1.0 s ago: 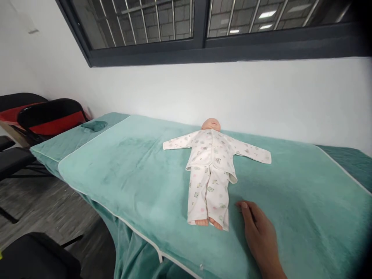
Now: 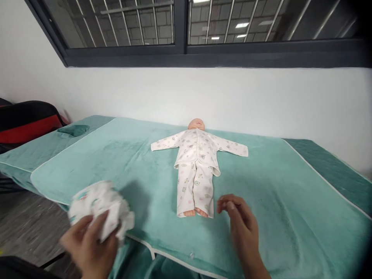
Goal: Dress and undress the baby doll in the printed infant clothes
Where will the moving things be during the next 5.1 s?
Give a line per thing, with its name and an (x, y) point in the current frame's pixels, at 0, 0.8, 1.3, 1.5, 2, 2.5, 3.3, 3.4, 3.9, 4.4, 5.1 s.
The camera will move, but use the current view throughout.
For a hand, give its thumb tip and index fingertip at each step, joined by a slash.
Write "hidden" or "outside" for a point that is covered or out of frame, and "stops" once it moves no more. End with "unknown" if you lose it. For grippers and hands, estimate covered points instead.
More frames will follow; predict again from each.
white baby clothes with teal print: (102, 209) (195, 161) (250, 171) (266, 174) (252, 173) (259, 177) stops
left hand: (125, 215)/(113, 211) (164, 179)/(165, 181) (159, 181)/(161, 181) (164, 181)/(165, 181) (159, 183)/(158, 188) (150, 207)/(144, 219) (192, 129)/(197, 128) (193, 129)/(198, 128) (194, 133)/(198, 132) stops
right hand: (226, 203)/(219, 202) (189, 184)/(203, 154) unknown

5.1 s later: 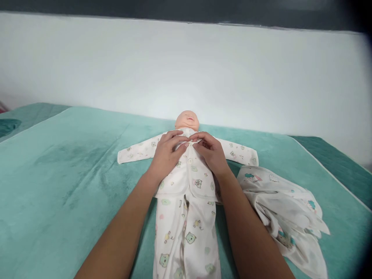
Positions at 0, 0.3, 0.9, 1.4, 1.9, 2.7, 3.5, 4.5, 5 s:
printed baby shirt: (188, 168) (188, 167) (188, 169) (190, 170) (191, 171) (166, 165) (153, 173) stops
left hand: (186, 143)/(192, 141) (186, 147)/(191, 146) (189, 162)/(194, 159) (192, 161)/(192, 160) (193, 160)/(189, 159) (162, 147)/(161, 142) (161, 142)/(169, 134) (154, 147)/(160, 135) (157, 146)/(162, 135)
right hand: (196, 145)/(191, 140) (198, 143)/(194, 141) (198, 154)/(197, 156) (195, 164)/(194, 158) (198, 154)/(197, 157) (214, 152)/(213, 144) (211, 144)/(200, 134) (223, 156)/(213, 139) (181, 143)/(170, 132)

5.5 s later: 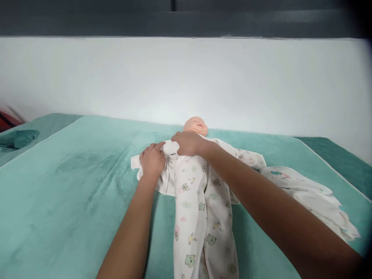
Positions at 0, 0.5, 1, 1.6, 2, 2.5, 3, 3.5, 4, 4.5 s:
baby doll: (199, 177) (197, 178) (208, 177) (209, 174) (205, 175) (200, 175) (199, 175) (199, 175) (197, 176) (190, 171)
printed baby shirt: (166, 175) (165, 176) (170, 172) (170, 173) (168, 173) (164, 174) (164, 171) (235, 177) (238, 174) (235, 168)
left hand: (159, 152)/(164, 143) (158, 152)/(163, 144) (154, 154)/(159, 145) (154, 156)/(159, 148) (157, 152)/(154, 139) (156, 151)/(158, 146) (155, 152)/(156, 149) (208, 149)/(211, 147) (223, 153)/(223, 147) (211, 140)/(215, 136)
right hand: (178, 152)/(174, 147) (168, 153)/(168, 150) (185, 142)/(186, 143) (187, 142)/(180, 142) (180, 143)/(173, 142) (173, 139)/(167, 136) (231, 151)/(222, 144) (234, 149)/(227, 145) (234, 147)/(230, 146) (241, 144)/(237, 144)

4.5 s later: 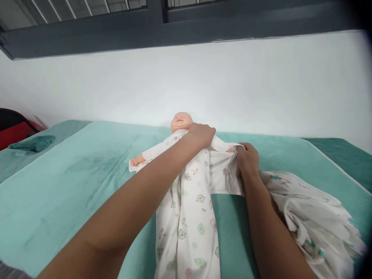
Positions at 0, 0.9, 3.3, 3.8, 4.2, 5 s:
printed baby pants: (187, 213) (187, 213) (187, 213) (186, 202) (186, 210) (186, 227)
left hand: (205, 143)/(209, 139) (205, 146)/(204, 142) (145, 176)/(142, 169) (180, 149)/(174, 143) (179, 153)/(174, 157) (167, 186)/(163, 176)
right hand: (237, 147)/(234, 147) (253, 148)/(257, 139) (199, 148)/(196, 142) (193, 152)/(199, 147) (191, 154)/(196, 153) (202, 186)/(208, 179)

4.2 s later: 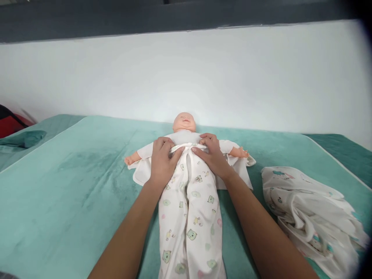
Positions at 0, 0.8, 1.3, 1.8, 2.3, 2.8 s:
printed baby pants: (189, 208) (188, 229) (191, 240) (189, 246) (192, 274) outside
left hand: (181, 148)/(176, 152) (168, 182)/(164, 172) (171, 201)/(167, 182) (168, 222)/(167, 200) outside/(168, 225) outside/(176, 251)
right hand: (193, 149)/(199, 148) (206, 182)/(211, 175) (207, 205)/(206, 190) (206, 218)/(209, 208) outside/(212, 232) outside

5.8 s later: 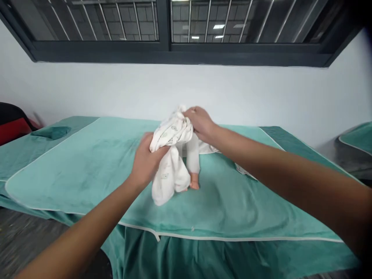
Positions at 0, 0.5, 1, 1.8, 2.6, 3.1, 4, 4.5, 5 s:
baby doll: (191, 149) (191, 149) (181, 136) (137, 127) (139, 130) stops
printed baby shirt: (206, 147) (206, 147) (206, 147) (206, 147) (187, 143) (205, 140) hidden hidden hidden
printed baby pants: (171, 151) (157, 174) (160, 189) (160, 189) (175, 174) (188, 155) hidden hidden hidden
white baby clothes with teal print: (244, 170) (244, 170) (244, 170) (244, 170) (244, 170) (244, 170) (244, 170) (244, 170) (250, 147)
left hand: (175, 145)/(173, 139) (166, 151)/(161, 147) (181, 138)/(182, 139) (134, 131)/(137, 136) (161, 153)/(171, 152) (182, 138)/(182, 137) unknown
right hand: (181, 107)/(187, 108) (178, 143)/(178, 144) (184, 119)/(188, 120) (143, 114)/(148, 111) (194, 136)/(196, 137) (197, 144)/(198, 146) (193, 158)/(188, 161) (200, 161)/(198, 163) (245, 146)/(239, 141)

